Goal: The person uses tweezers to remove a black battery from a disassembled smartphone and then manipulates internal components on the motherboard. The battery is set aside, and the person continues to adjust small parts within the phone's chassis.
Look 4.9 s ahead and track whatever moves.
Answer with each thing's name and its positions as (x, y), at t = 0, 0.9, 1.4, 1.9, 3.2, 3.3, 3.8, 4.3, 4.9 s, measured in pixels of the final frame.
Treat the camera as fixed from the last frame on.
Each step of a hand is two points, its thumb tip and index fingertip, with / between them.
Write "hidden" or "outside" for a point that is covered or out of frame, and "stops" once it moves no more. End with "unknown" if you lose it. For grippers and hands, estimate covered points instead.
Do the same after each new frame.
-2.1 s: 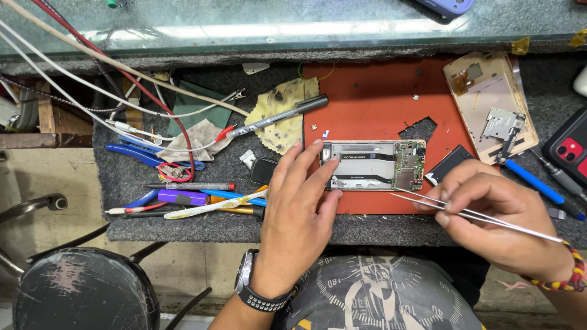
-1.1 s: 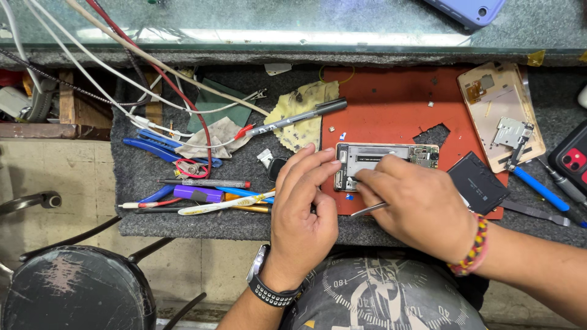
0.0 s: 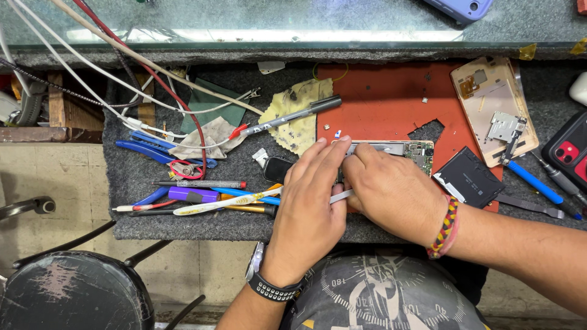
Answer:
silver metal tweezers: (341, 196) (532, 245) (459, 208) (454, 188) (399, 218) (400, 219) (449, 226) (491, 215) (432, 206)
left hand: (336, 191)/(344, 139) (333, 190)/(343, 141) (335, 185)/(337, 142) (331, 196)/(340, 136) (330, 194)/(335, 132) (330, 193)/(335, 132) (344, 197)/(342, 139) (354, 219)/(355, 212) (361, 198)/(358, 144)
right hand: (348, 193)/(357, 170) (480, 256)/(517, 238) (481, 167)/(452, 200) (422, 201)/(433, 194) (385, 221)/(387, 216) (384, 219)/(388, 215) (409, 214)/(427, 214) (458, 214)/(474, 208) (413, 213)/(418, 203)

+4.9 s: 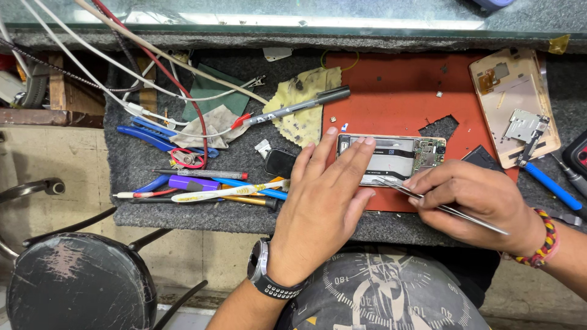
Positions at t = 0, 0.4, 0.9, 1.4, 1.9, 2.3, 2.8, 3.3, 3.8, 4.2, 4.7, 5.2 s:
silver metal tweezers: (442, 206) (428, 221) (428, 226) (440, 231) (442, 223) (440, 222) (441, 218) (432, 204) (423, 211) (427, 214) (450, 223) (428, 216)
left hand: (368, 195)/(368, 139) (364, 189)/(359, 130) (363, 188)/(372, 144) (367, 187)/(372, 174) (358, 191)/(367, 171) (357, 180)/(363, 155) (355, 164)/(353, 159) (362, 169)/(359, 158) (365, 172)/(361, 155) (375, 183)/(375, 164) (357, 185)/(365, 169) (353, 186)/(363, 164)
right hand: (422, 213)/(428, 203) (416, 224)/(418, 217) (417, 223)/(421, 218) (413, 218)/(421, 219) (411, 213)/(425, 217) (414, 216)/(427, 217) (414, 211)/(428, 212) (413, 210)/(414, 200) (416, 217)/(410, 209) (416, 223)/(411, 211) (418, 208)/(423, 210) (414, 219)/(412, 215)

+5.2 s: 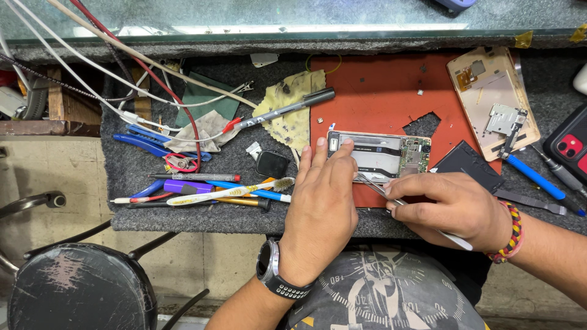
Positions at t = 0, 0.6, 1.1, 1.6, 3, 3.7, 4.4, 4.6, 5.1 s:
silver metal tweezers: (415, 212) (430, 214) (393, 205) (414, 201) (505, 213) outside (559, 281) (509, 287) (517, 239)
black phone battery: (469, 166) (469, 166) (469, 166) (469, 166) (471, 175) (571, 145) outside stops
open smartphone chassis with motherboard: (378, 159) (379, 159) (377, 157) (380, 156) (391, 155) (386, 151) (380, 154) stops
left hand: (340, 186)/(349, 164) (349, 167)/(346, 161) (356, 180)/(360, 161) (344, 187)/(346, 144) (382, 185)/(389, 123) (379, 190)/(381, 127) (444, 240)/(446, 214) (442, 252)/(453, 233) (372, 193)/(377, 157)
right hand: (402, 215)/(399, 211) (402, 210)/(405, 205) (369, 195)/(373, 167) (386, 197)/(382, 184) (465, 205)/(508, 171) (549, 173)/(576, 171) (504, 261)/(490, 227) (460, 271)/(444, 239) (464, 231)/(480, 232)

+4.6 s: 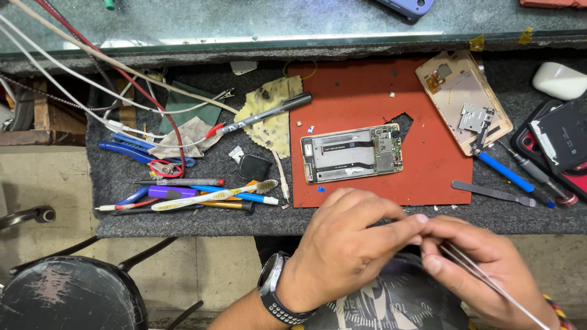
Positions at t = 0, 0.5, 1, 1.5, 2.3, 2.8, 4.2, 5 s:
silver metal tweezers: (484, 278) (482, 227) (413, 203) (402, 211) (407, 206) (400, 204) (404, 210) (404, 209)
left hand: (410, 243)/(417, 224) (347, 192)/(348, 155) (344, 184)/(342, 145) (346, 180)/(350, 155) (342, 174)/(344, 157) (346, 173)/(341, 148) (341, 177)/(342, 162) (302, 155)/(303, 149)
right hand: (438, 265)/(422, 235) (434, 223)/(448, 223) (382, 200)/(389, 195) (384, 205)/(386, 201) (377, 199)/(386, 197) (381, 202)/(377, 196) stops

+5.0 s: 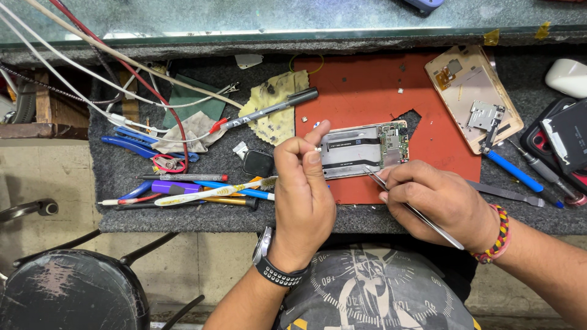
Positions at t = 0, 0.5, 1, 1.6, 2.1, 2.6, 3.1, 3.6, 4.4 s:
silver metal tweezers: (415, 210) (452, 201) (448, 197) (423, 202) (422, 205) (417, 208) (420, 211) (423, 210) (416, 211)
left hand: (312, 153)/(313, 147) (373, 194)/(355, 189) (376, 195)/(382, 189) (361, 182)/(357, 160) (363, 183)/(359, 159) (363, 182)/(365, 161) (365, 176)/(369, 162) (361, 179)/(364, 151) (362, 174)/(368, 161)
right hand: (388, 201)/(392, 197) (411, 181)/(434, 184) (408, 186)/(425, 183) (390, 195)/(403, 193) (388, 194)/(403, 195) (390, 201)/(396, 197) (392, 202)/(400, 200) (386, 196)/(400, 195) (389, 202)/(397, 198)

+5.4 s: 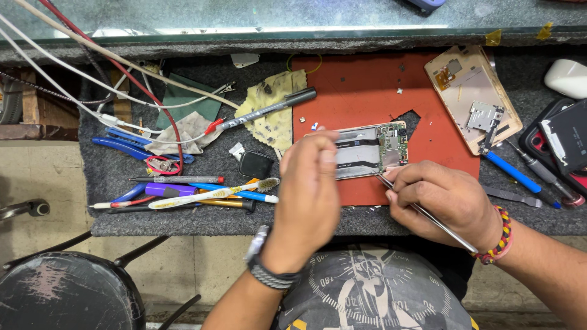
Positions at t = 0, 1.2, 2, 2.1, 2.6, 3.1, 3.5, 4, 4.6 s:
silver metal tweezers: (427, 214) (378, 194) (377, 200) (376, 201) (371, 207) (371, 206) (373, 207) (371, 209) (370, 212)
left hand: (328, 151)/(332, 145) (316, 188)/(317, 139) stops
right hand: (389, 196)/(403, 199) (355, 201)/(357, 195) (351, 205)/(356, 198) (349, 205)/(356, 200) (348, 210)/(351, 206) (345, 208)/(351, 203) (346, 207)/(351, 201) (344, 207)/(347, 201) (351, 211)/(346, 202)

